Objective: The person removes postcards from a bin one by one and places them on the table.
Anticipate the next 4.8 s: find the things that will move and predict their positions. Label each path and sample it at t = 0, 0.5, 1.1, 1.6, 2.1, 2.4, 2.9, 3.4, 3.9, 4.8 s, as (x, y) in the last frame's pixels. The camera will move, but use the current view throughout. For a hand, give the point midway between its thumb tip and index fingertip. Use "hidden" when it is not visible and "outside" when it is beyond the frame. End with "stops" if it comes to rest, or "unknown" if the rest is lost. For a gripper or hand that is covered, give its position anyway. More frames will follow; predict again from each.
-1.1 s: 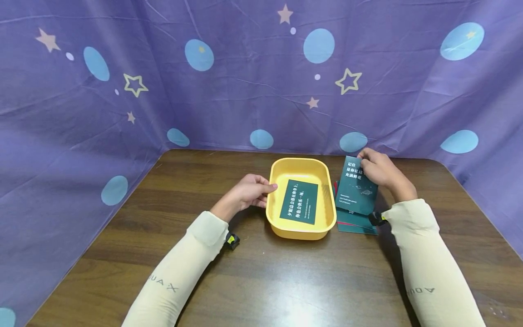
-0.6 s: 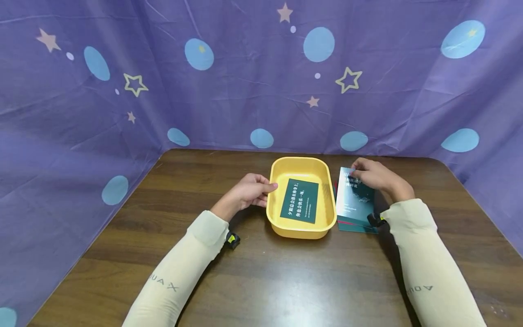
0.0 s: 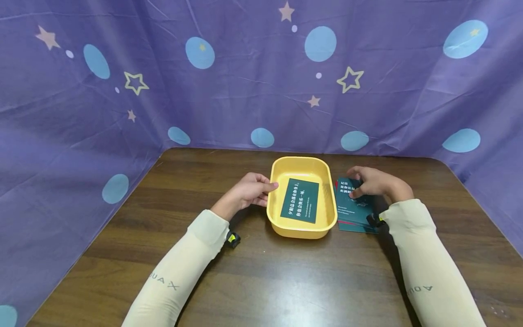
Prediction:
right hand: (342, 185) (340, 177) (314, 165) (294, 180) (290, 198) stops

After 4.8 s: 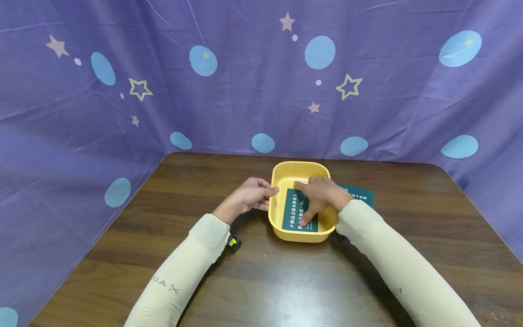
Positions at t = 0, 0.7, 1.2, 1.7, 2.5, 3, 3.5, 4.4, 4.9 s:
dark green postcard with two long white text lines: (301, 210) (300, 211) (299, 209) (300, 205) (311, 166) (351, 151) (370, 164) (359, 197) (358, 202)
right hand: (291, 203) (293, 207) (292, 200) (295, 183) (322, 146) (367, 131) (383, 143) (356, 178) (349, 187)

